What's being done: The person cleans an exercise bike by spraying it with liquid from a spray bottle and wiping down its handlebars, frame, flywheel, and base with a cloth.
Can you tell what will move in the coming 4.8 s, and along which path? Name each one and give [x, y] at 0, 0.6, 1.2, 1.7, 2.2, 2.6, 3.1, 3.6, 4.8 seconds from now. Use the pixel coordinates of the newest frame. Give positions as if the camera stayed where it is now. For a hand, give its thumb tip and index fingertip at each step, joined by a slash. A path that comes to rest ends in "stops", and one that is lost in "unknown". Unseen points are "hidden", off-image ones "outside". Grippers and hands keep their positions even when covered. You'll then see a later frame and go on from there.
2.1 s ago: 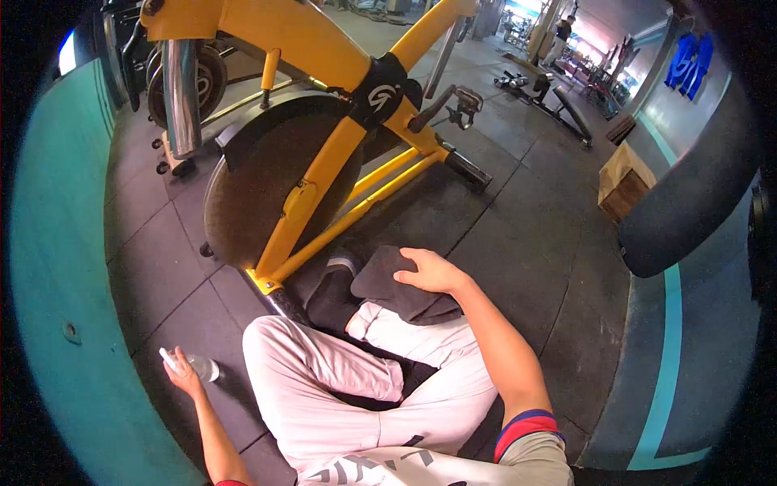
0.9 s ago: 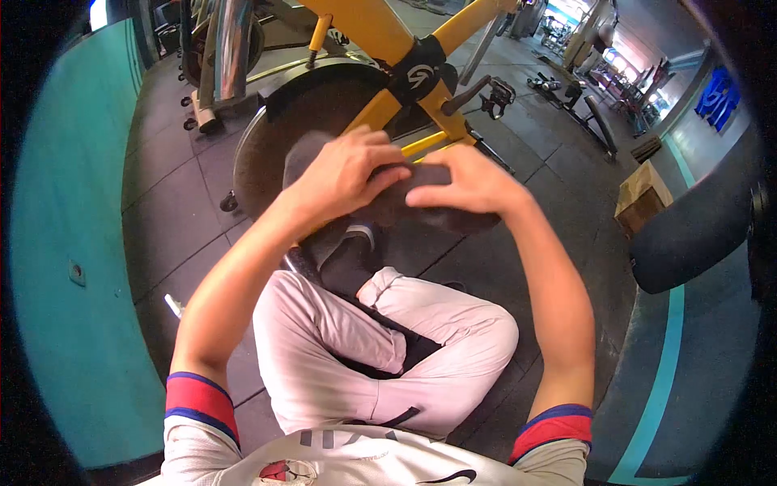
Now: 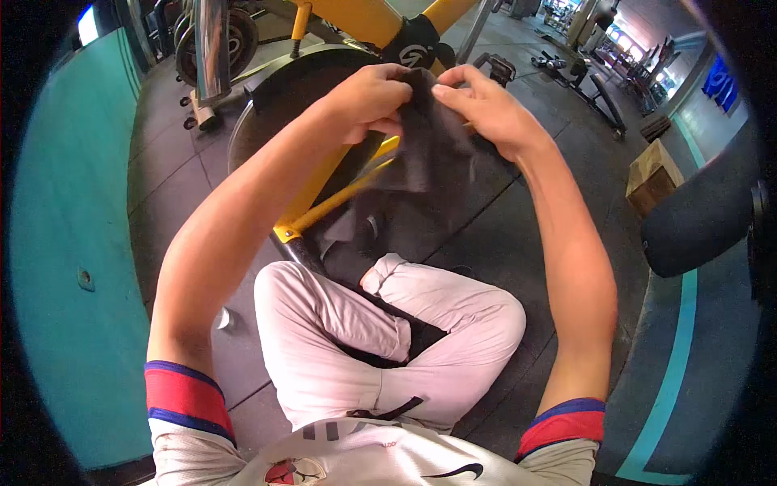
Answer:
clear spray bottle with white nozzle: [221, 318] [221, 318] [221, 318] [221, 318] [221, 318] [221, 318] [176, 297] [172, 303] [180, 284]
dark gray cleaning cloth: [419, 158] [436, 165] [386, 199] [351, 173] [344, 60] outside outside outside [273, 65]
left hand: [411, 93]/[417, 78] [405, 116]/[407, 114] [368, 184]/[383, 148] [349, 136]/[355, 121] [190, 221]/[186, 209] [156, 314]/[141, 313] [207, 311]/[181, 306] [189, 295]/[182, 297] [191, 300]/[180, 296]
right hand: [435, 92]/[440, 87] [458, 86]/[445, 72] [457, 140]/[464, 144] [393, 173]/[400, 146] [349, 36]/[353, 31] outside outside outside [237, 91]/[256, 76]

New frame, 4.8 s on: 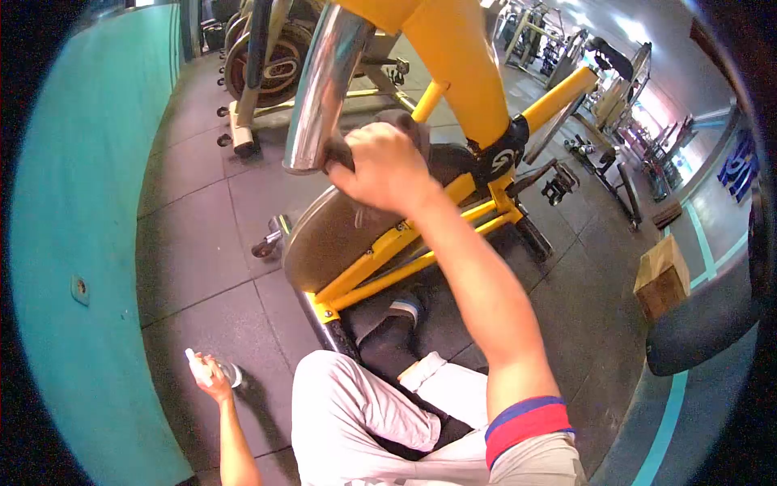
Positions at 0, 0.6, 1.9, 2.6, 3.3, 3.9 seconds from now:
clear spray bottle with white nozzle: [215, 371] [216, 372] [221, 366] [223, 375] [412, 258] [314, 332]
dark gray cleaning cloth: [386, 148] [374, 157] [462, 186] [453, 281] [518, 315] [464, 233]
left hand: [207, 360]/[194, 351] [207, 358]/[191, 350] [205, 359]/[193, 351] [217, 351]/[210, 343] [429, 240]/[422, 228] [300, 318]/[299, 306]
right hand: [334, 169]/[357, 151] [331, 204]/[351, 151] [468, 170]/[485, 182] [483, 271]/[464, 266] [549, 319]/[538, 304] [480, 224]/[481, 216]

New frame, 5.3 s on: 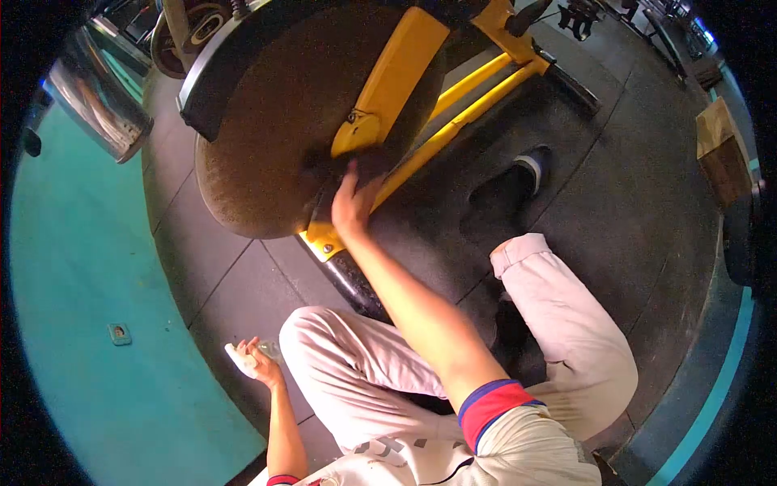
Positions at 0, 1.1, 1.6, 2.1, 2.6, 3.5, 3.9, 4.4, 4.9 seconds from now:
clear spray bottle with white nozzle: [255, 356] [262, 353] [261, 353] [259, 355] [256, 356] [264, 355] [305, 311] [303, 352] [261, 363]
dark gray cleaning cloth: [346, 179] [352, 170] [323, 222] [310, 261] [303, 248] [400, 279] [443, 253] [428, 250] [324, 259]
left hand: [249, 348]/[229, 341] [249, 349]/[242, 342] [253, 350]/[245, 342] [255, 349]/[243, 342] [253, 349]/[243, 343] [260, 340]/[250, 332] [317, 297]/[311, 285] [307, 341]/[306, 331] [252, 357]/[246, 349]
right hand: [349, 160]/[384, 167] [336, 167]/[380, 142] [311, 217]/[341, 197] [316, 292]/[300, 267] [294, 262]/[281, 241] [397, 273]/[414, 260] [452, 239]/[451, 223] [429, 245]/[431, 232] [332, 283]/[330, 249]

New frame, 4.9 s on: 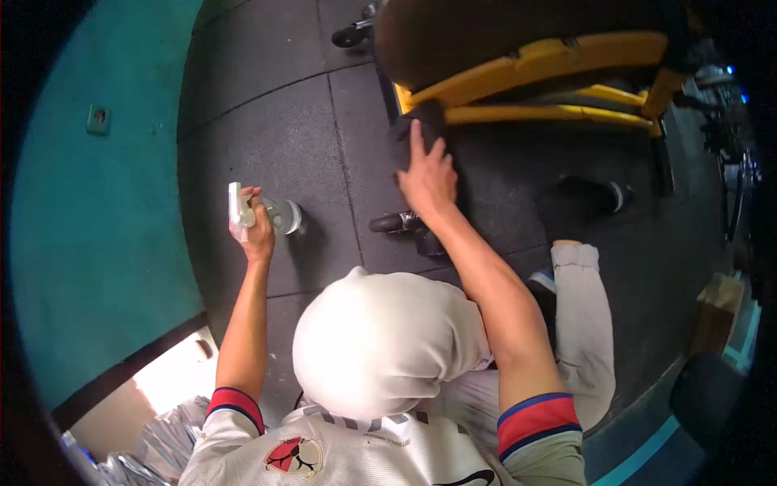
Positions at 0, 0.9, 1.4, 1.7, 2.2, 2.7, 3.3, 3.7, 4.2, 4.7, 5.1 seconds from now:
clear spray bottle with white nozzle: [263, 215] [262, 213] [266, 213] [265, 213] [264, 213] [263, 214] [252, 214] [248, 213] [246, 213] [263, 212] [262, 215]
dark gray cleaning cloth: [420, 136] [446, 116] [469, 168] [429, 168] [447, 205] [483, 147] [483, 114] [551, 110] [529, 108] [439, 130] [451, 105]
right hand: [411, 166]/[433, 131] [424, 127]/[442, 121] [446, 168]/[459, 167] [409, 205]/[423, 171] [449, 221]/[454, 201] [488, 130]/[479, 143] [456, 125]/[470, 116] [521, 99]/[549, 101] [501, 104]/[531, 103] [449, 117]/[454, 117] [489, 91]/[485, 85]

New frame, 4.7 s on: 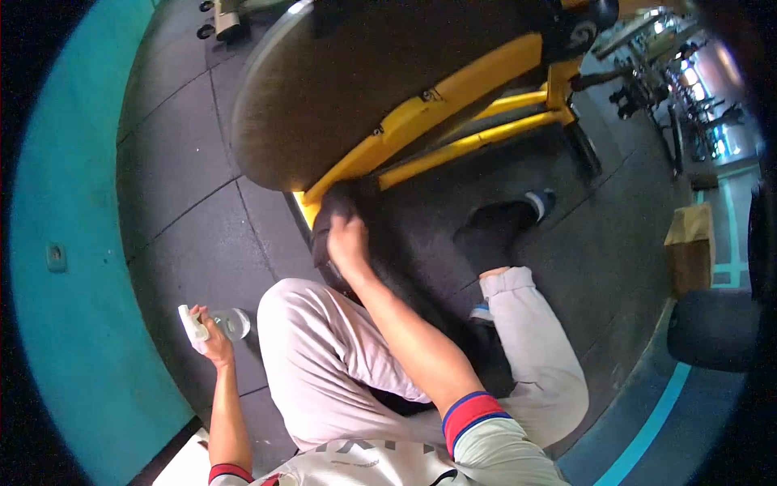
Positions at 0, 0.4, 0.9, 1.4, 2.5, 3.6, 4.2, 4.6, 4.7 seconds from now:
clear spray bottle with white nozzle: [215, 324] [215, 327] [212, 327] [209, 327] [216, 326] [214, 367] [201, 372] [226, 373] [225, 371]
dark gray cleaning cloth: [338, 216] [340, 192] [334, 183] [292, 212] [384, 158] [707, 156] outside outside outside
left hand: [204, 314]/[200, 308] [207, 318]/[198, 308] [207, 321]/[199, 311] [207, 323]/[199, 313] [204, 318]/[194, 308] [212, 357]/[204, 344] [220, 371]/[203, 361] [218, 366]/[198, 356] [218, 363]/[199, 353]
right hand: [341, 203]/[350, 197] [368, 169]/[367, 160] [339, 208]/[333, 190] [300, 249]/[280, 229] [348, 177]/[369, 150] unknown

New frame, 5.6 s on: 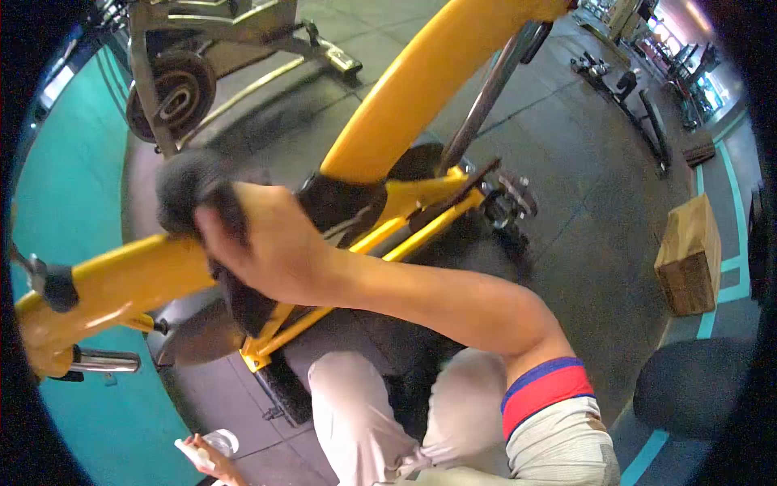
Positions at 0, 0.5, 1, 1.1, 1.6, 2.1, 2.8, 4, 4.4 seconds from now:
clear spray bottle with white nozzle: [209, 450] [532, 123] [504, 119] [487, 118] [380, 348] [351, 387] [339, 395] [353, 389] [361, 376]
dark gray cleaning cloth: [212, 219] [594, 127] [583, 43] [573, 25] [385, 159] [438, 45] [416, 54] [400, 144] [425, 149]
left hand: [196, 440]/[186, 437] [550, 98]/[534, 68] [550, 56]/[518, 42] [537, 58]/[501, 40] [404, 326]/[379, 313] [379, 373]/[357, 361] [363, 387]/[339, 372] [377, 382]/[360, 366] [382, 370]/[369, 355]
right hand: [207, 206]/[222, 209] [626, 140]/[608, 118] [614, 36]/[581, 20] [599, 14]/[576, 1] [343, 208]/[349, 132] [372, 107]/[413, 28] [339, 59]/[390, 40] [373, 154]/[401, 125] [373, 169]/[387, 147]

